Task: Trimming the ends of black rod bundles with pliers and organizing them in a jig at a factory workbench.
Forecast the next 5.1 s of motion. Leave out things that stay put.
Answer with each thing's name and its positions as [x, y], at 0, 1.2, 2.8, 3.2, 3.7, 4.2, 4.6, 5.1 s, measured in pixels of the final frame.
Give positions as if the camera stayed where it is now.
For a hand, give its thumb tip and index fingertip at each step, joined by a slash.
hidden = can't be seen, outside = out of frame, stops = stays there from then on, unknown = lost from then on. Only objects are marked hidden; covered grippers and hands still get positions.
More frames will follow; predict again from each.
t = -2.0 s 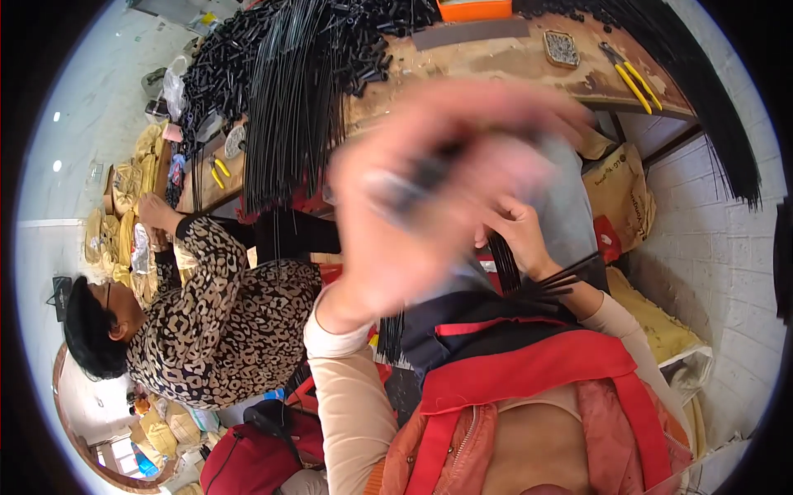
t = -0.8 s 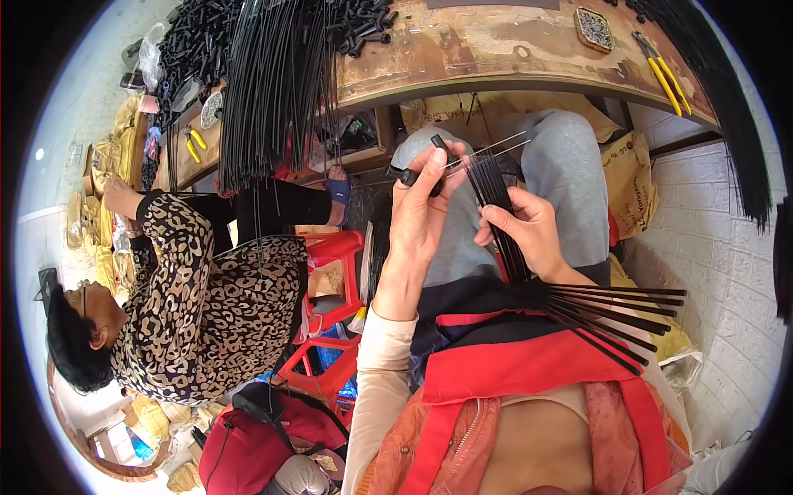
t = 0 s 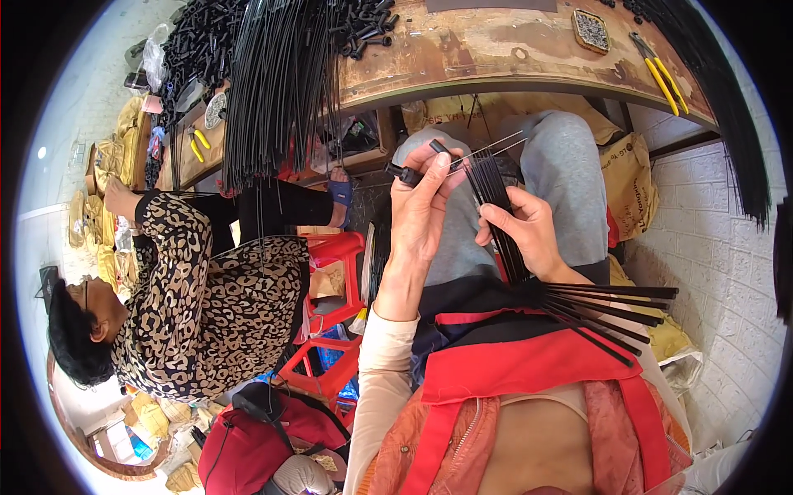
bundle of black umbrella ribs: [503, 233] [498, 233] [501, 240] [504, 242] [504, 243] [506, 266] [505, 266] [504, 247]
black plastic runner sleeve: [442, 151] [445, 155] [455, 156] [459, 159] [463, 166] [471, 185] [468, 185] [468, 167]
short black plastic cap: [404, 174] [400, 187] [419, 193] [420, 194] [430, 197] [438, 211] [454, 148] [451, 133]
left hand: [440, 160]/[437, 138] [441, 170]/[446, 158] [455, 179]/[452, 158] [453, 181]/[459, 160] [455, 184]/[477, 173] [468, 204]/[479, 177] [489, 154]/[508, 143] [459, 151]/[473, 133]
right hand: [485, 209]/[484, 212] [478, 212]/[476, 210] [482, 204]/[474, 198] [486, 207]/[477, 205] [488, 211]/[475, 204] [494, 234]/[474, 215] [494, 236]/[479, 222] [491, 221]/[476, 204]

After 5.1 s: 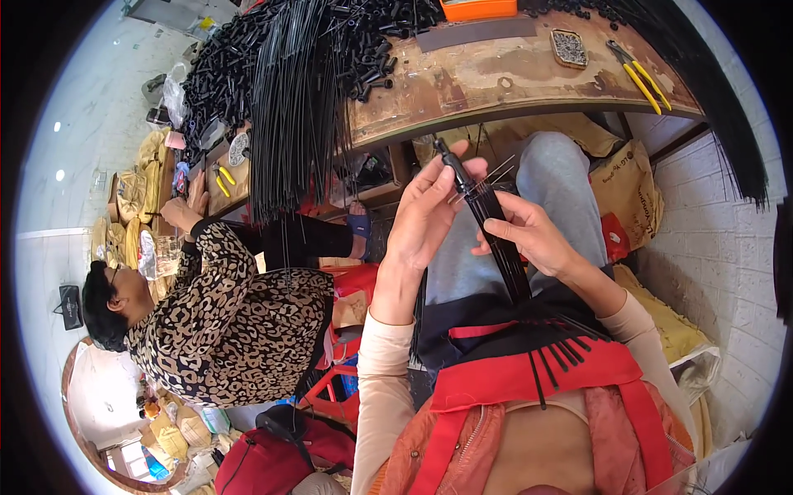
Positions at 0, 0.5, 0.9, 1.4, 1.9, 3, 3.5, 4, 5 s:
bundle of black umbrella ribs: [501, 245] [494, 234] [492, 231] [491, 231] [500, 259] [524, 290] [529, 300] [527, 288] [525, 287]
black plastic runner sleeve: [460, 176] [452, 168] [450, 166] [447, 167] [456, 191] [490, 231] [494, 240] [491, 228] [489, 230]
short black plastic cap: [442, 148] [434, 139] [433, 138] [430, 140] [438, 162] [470, 201] [472, 206] [466, 194] [463, 196]
left hand: [449, 162]/[462, 147] [444, 158]/[437, 145] [444, 159]/[438, 143] [448, 190]/[437, 181] [454, 213]/[425, 186] [501, 263]/[496, 227] [512, 281]/[507, 236] [509, 268]/[504, 222] [506, 260]/[498, 221]
right hand: [487, 224]/[474, 211] [478, 209]/[466, 200] [476, 204]/[463, 195] [476, 206]/[460, 193] [486, 234]/[469, 220] [526, 273]/[518, 266] [529, 282]/[516, 281] [524, 270]/[516, 265] [529, 274]/[528, 265]

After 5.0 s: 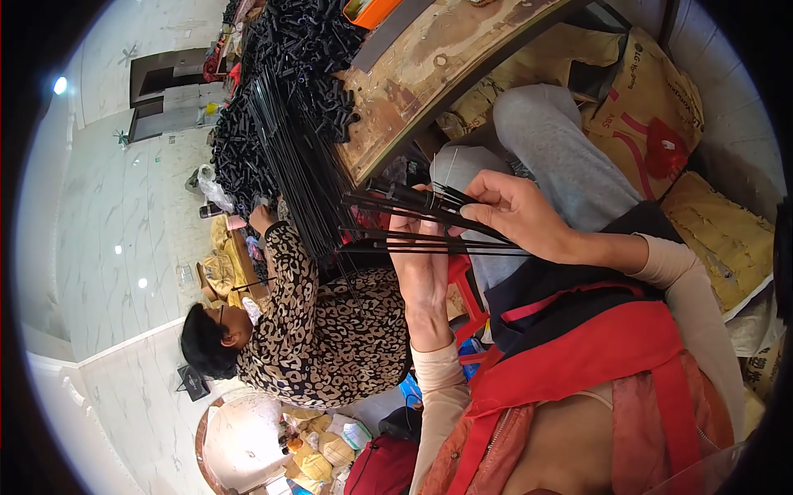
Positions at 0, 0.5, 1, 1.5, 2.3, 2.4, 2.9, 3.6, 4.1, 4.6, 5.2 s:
bundle of black umbrella ribs: [468, 225] [473, 233] [476, 236] [475, 234] [456, 220] [462, 222] [465, 226] [475, 234] [474, 235] [483, 234] [491, 158]
black plastic runner sleeve: [413, 198] [419, 207] [423, 211] [420, 209] [402, 168] [402, 167] [409, 178] [420, 191] [421, 193] [431, 200] [485, 142]
short black plastic cap: [380, 187] [387, 198] [389, 202] [389, 199] [376, 151] [376, 150] [382, 164] [387, 174] [391, 176] [397, 184] [416, 155]
left hand: [432, 213]/[422, 188] [434, 221]/[424, 187] [439, 229]/[429, 194] [441, 241]/[428, 192] [437, 194]/[426, 185] [437, 193]/[428, 183] [447, 191]/[435, 185] [453, 198]/[444, 189] [455, 204]/[452, 194] [466, 202]/[464, 191] [509, 150]/[504, 134]
right hand: [467, 214]/[467, 207] [469, 224]/[467, 217] [475, 227]/[475, 219] [472, 223]/[466, 219] [455, 197]/[452, 190] [457, 192]/[454, 185] [461, 207]/[459, 198] [470, 205]/[466, 197] [472, 208]/[469, 207] [475, 210]/[448, 202] outside

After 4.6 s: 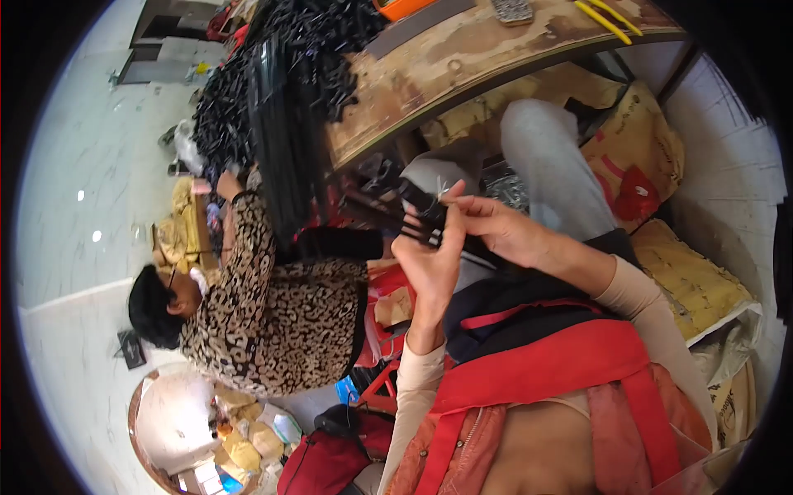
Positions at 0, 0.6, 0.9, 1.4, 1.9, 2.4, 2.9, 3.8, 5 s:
bundle of black umbrella ribs: [463, 240] [486, 170] [450, 186] [458, 233] [461, 238] [458, 249] [460, 266] [474, 249] [471, 281]
yellow-handled pliers: [603, 16] outside [524, 111] [469, 276] [479, 297] [510, 301] [523, 341] [519, 302] [505, 383]
black plastic runner sleeve: [419, 198] [482, 154] [445, 159] [455, 198] [460, 201] [458, 215] [468, 232] [477, 215] [468, 250]
short black plastic cap: [389, 176] [414, 153] [426, 142] [440, 179] [445, 177] [444, 192] [458, 206] [468, 191] [455, 229]
left hand: [454, 205]/[453, 196] [505, 165]/[500, 151] [483, 178]/[486, 167] [491, 227]/[500, 200] [498, 234]/[503, 199] [490, 249]/[505, 210] [488, 273]/[512, 230] [501, 244]/[506, 252] [500, 274]/[499, 277]
right hand: [460, 216]/[433, 205] [583, 18]/[589, 4] [552, 167]/[539, 168] [536, 232]/[504, 203] [556, 240]/[557, 197] [568, 270]/[570, 239] [571, 327]/[564, 299] [550, 270]/[575, 276] [582, 251]/[543, 226]

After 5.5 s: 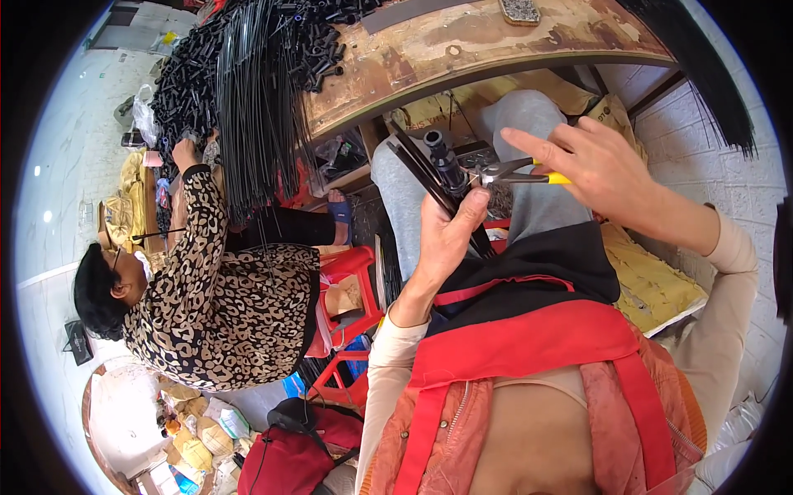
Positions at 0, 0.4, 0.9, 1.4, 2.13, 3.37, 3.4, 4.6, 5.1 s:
bundle of black umbrella ribs: [447, 202] [461, 201] [460, 207] [447, 208] [441, 223] [439, 174] [439, 169] [449, 206] [446, 219]
yellow-handled pliers: [533, 172] [547, 193] [545, 206] [541, 202] [518, 231] [528, 47] [525, 37] outside [541, 134]
black plastic runner sleeve: [447, 166] [467, 169] [469, 179] [457, 178] [454, 195] [436, 149] [438, 145] [446, 171] [439, 177]
short black plastic cap: [435, 141] [461, 143] [464, 155] [449, 156] [447, 171] [422, 128] [425, 126] [435, 148] [425, 153]
left hand: [482, 188]/[479, 197] [498, 199]/[491, 195] [498, 208]/[491, 199] [495, 203]/[495, 171] [481, 220]/[491, 190] [456, 163]/[460, 135] [459, 160]/[466, 135] [467, 192]/[472, 153] [443, 194]/[470, 163]
right hand: [557, 173]/[515, 135] [569, 226]/[549, 183] [564, 243]/[549, 204] [554, 232]/[547, 199] [510, 250]/[521, 258] [540, 70]/[536, 55] [542, 49]/[538, 37] [527, 3]/[533, 8] [508, 161]/[502, 161]

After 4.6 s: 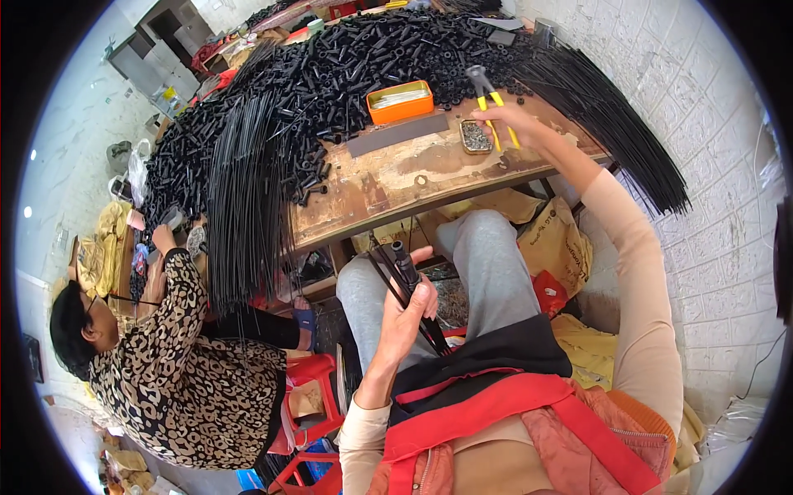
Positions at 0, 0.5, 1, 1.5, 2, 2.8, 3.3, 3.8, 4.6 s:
bundle of black umbrella ribs: [409, 297] [407, 306] [406, 316] [406, 312] [406, 312] [414, 308] [405, 304] [374, 273] [482, 225]
yellow-handled pliers: [492, 105] [479, 231] [472, 267] [469, 288] [464, 314] [488, 304] [483, 299] [468, 216] [518, 134]
black plastic runner sleeve: [406, 269] [401, 273] [406, 285] [410, 282] [411, 283] [423, 281] [412, 281] [350, 233] hidden
short black plastic cap: [398, 250] [390, 254] [397, 267] [402, 264] [404, 265] [417, 262] [406, 261] [340, 216] hidden
left hand: [424, 283]/[427, 254] [405, 285]/[425, 261] [406, 299]/[433, 271] [409, 296]/[435, 269] [413, 298]/[431, 267] [410, 292]/[447, 294] [402, 295]/[441, 290] [346, 238]/[367, 229] [340, 264]/[364, 244]
right hand: [474, 120]/[478, 123] [454, 256]/[450, 257] [442, 292]/[440, 279] [444, 293]/[441, 284] [449, 288]/[442, 286] [488, 310]/[472, 301] [489, 310]/[493, 311] [475, 229]/[473, 222] [562, 213]/[561, 187]

